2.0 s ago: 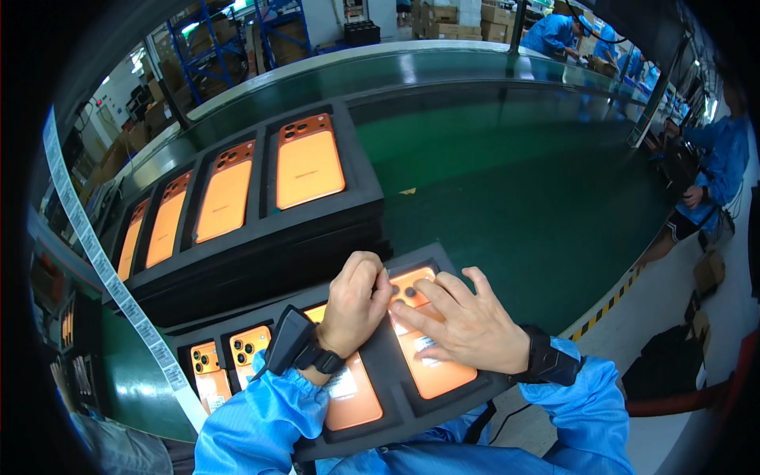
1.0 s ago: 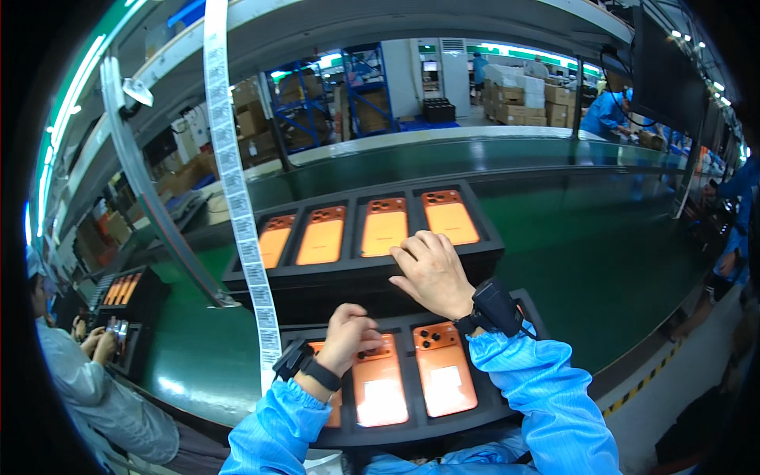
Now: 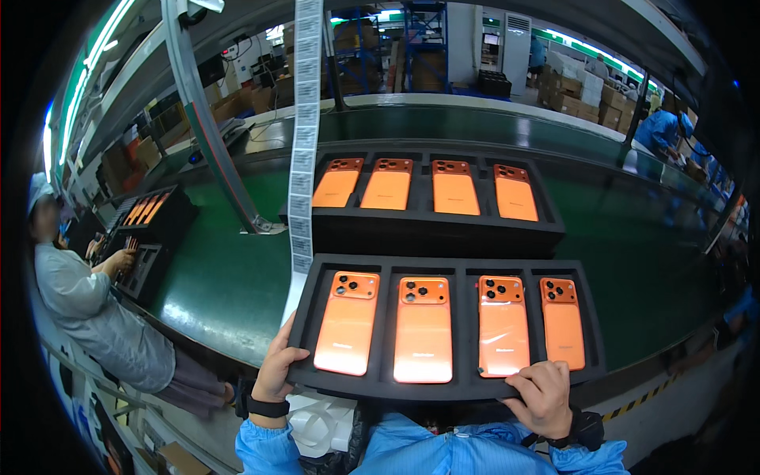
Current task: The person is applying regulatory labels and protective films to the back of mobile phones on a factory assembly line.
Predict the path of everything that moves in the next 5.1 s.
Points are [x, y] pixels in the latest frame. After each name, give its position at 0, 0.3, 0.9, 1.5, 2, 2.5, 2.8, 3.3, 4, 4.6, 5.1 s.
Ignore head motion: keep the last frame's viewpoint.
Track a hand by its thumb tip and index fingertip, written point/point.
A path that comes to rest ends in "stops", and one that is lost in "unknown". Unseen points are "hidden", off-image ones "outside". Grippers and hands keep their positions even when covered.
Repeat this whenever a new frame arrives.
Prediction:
long white strip of labels: [304, 160] [304, 160] [304, 160] [261, 161] [259, 126] [267, 87] [298, 192] stops
grey printed regulatory label: [302, 264] [302, 264] [302, 264] [267, 313] [270, 331] [313, 324] [337, 322] [371, 318] [366, 308] [376, 296] [365, 333]
clear protective film: [348, 323] [348, 323] [348, 323] [348, 323] [348, 323] [348, 323] [348, 323] [348, 323] [348, 323] [360, 299] [365, 280]
left hand: [305, 355]/[309, 310] [322, 356]/[324, 307] [292, 267]/[291, 258] [267, 325]/[287, 328] [256, 337]/[271, 333] [283, 343]/[293, 340] [306, 328]/[286, 289] [339, 374]/[348, 351] [330, 375]/[328, 368] [338, 332]/[346, 322] [364, 265]/[364, 259]
right hand: [508, 402]/[512, 383] [521, 398]/[529, 378] [447, 330]/[439, 314] [289, 342]/[280, 316] [291, 368]/[276, 353] [331, 336]/[323, 311] [358, 323]/[362, 309] [386, 328]/[383, 312] [383, 305]/[380, 300] [387, 294]/[384, 294] [371, 329]/[378, 327]

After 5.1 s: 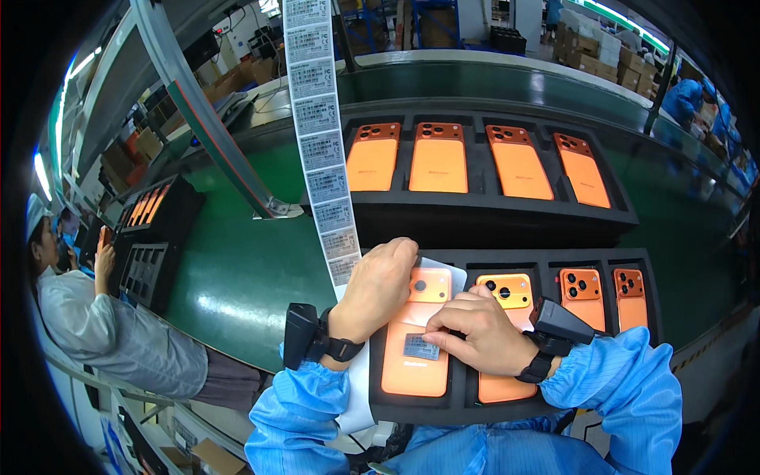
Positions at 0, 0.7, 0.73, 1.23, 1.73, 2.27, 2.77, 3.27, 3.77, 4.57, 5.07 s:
long white strip of labels: [325, 184] [325, 184] [325, 184] [325, 184] [325, 184] [325, 184] [325, 184] [325, 184] [325, 184] [356, 136] [338, 147]
grey printed regulatory label: [344, 270] [344, 270] [344, 270] [344, 270] [344, 270] [344, 270] [344, 270] [344, 270] [344, 270] [374, 278] [365, 303]
clear protective film: [427, 294] [425, 295] [425, 295] [425, 295] [425, 295] [425, 295] [422, 296] [420, 297] [432, 343] stops
right hand: [427, 341]/[434, 336] [422, 342]/[428, 340] [422, 342]/[428, 340] [421, 343]/[429, 339] [420, 342]/[428, 339] [420, 343]/[426, 340] [421, 342]/[428, 339] [409, 339]/[422, 317] [430, 330]/[419, 265] [396, 314]/[390, 280] [400, 357]/[380, 345]

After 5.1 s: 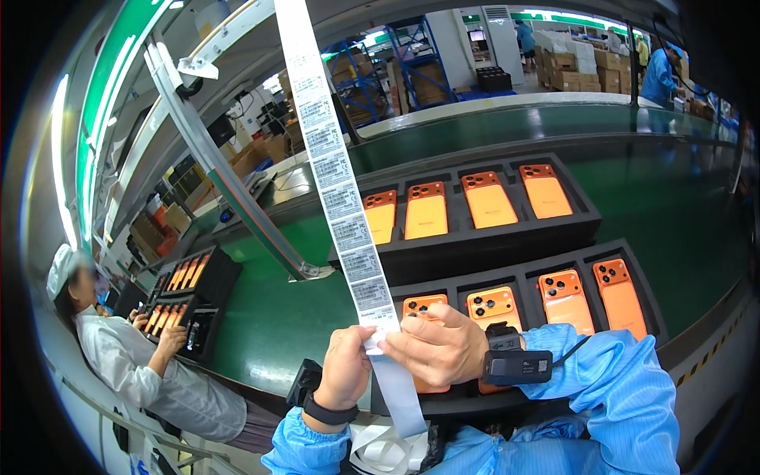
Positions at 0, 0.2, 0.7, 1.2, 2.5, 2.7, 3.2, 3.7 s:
grey printed regulatory label: [379, 321] [388, 348] [507, 326] [507, 320] [507, 336] [497, 348] stops
clear protective film: [494, 311] [494, 311] [494, 311] [486, 315] [492, 299] stops
left hand: [365, 325]/[384, 324] [362, 325]/[375, 323] [489, 386]/[497, 369] [488, 388]/[494, 371] [479, 297]/[477, 293] [470, 293]/[471, 285] stops
right hand: [405, 354]/[387, 341] [422, 360]/[405, 343] [521, 324]/[519, 307] [524, 315]/[524, 306] [512, 329]/[513, 325] [501, 342]/[505, 339] stops

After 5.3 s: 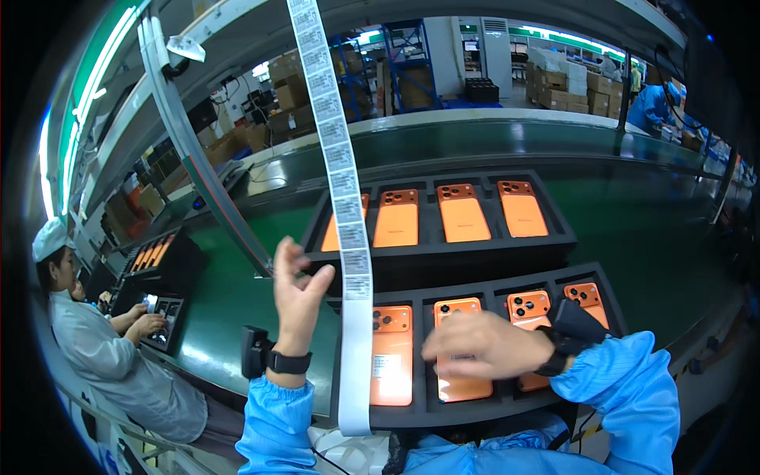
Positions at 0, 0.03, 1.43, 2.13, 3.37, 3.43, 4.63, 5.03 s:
long white strip of labels: [348, 214] [348, 214] [322, 190] [286, 155] [398, 194] stops
grey printed regulatory label: [357, 286] [357, 286] [361, 315] [439, 318] [551, 332] [553, 336] [532, 355] [530, 356]
left hand: [333, 271]/[306, 241] [333, 271]/[306, 243] [347, 304]/[369, 312] [317, 305]/[323, 291] [514, 362]/[519, 354] [514, 337]/[520, 328] [505, 285]/[506, 284] [504, 286]/[506, 284]
right hand: [445, 378]/[434, 357] [429, 359]/[419, 338] [377, 324]/[369, 315] [446, 339]/[452, 331] [560, 324]/[558, 319] [562, 327]/[557, 323] [533, 347]/[540, 344] [532, 348]/[540, 344]

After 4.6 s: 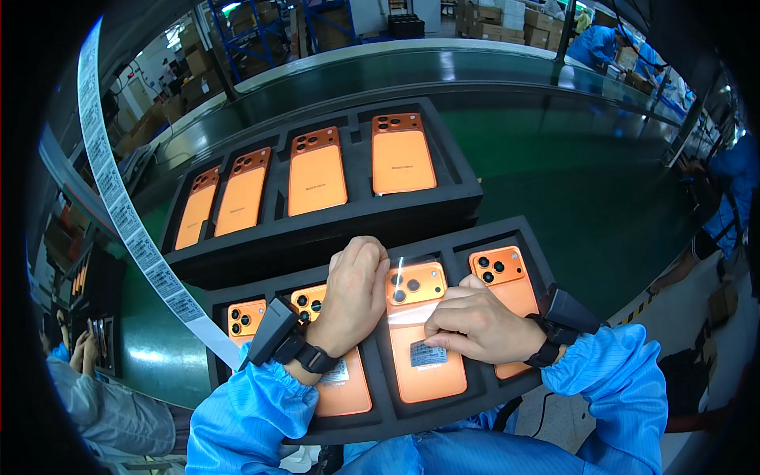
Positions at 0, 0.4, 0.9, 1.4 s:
clear protective film: [412, 299] [413, 299] [413, 304] [417, 338]
left hand: [382, 262]/[381, 262] [382, 263]/[382, 261] [385, 264]/[386, 259] [395, 266]/[374, 217]
right hand: [428, 345]/[439, 338] [427, 345]/[438, 338] [419, 339]/[392, 277] [418, 339]/[394, 250]

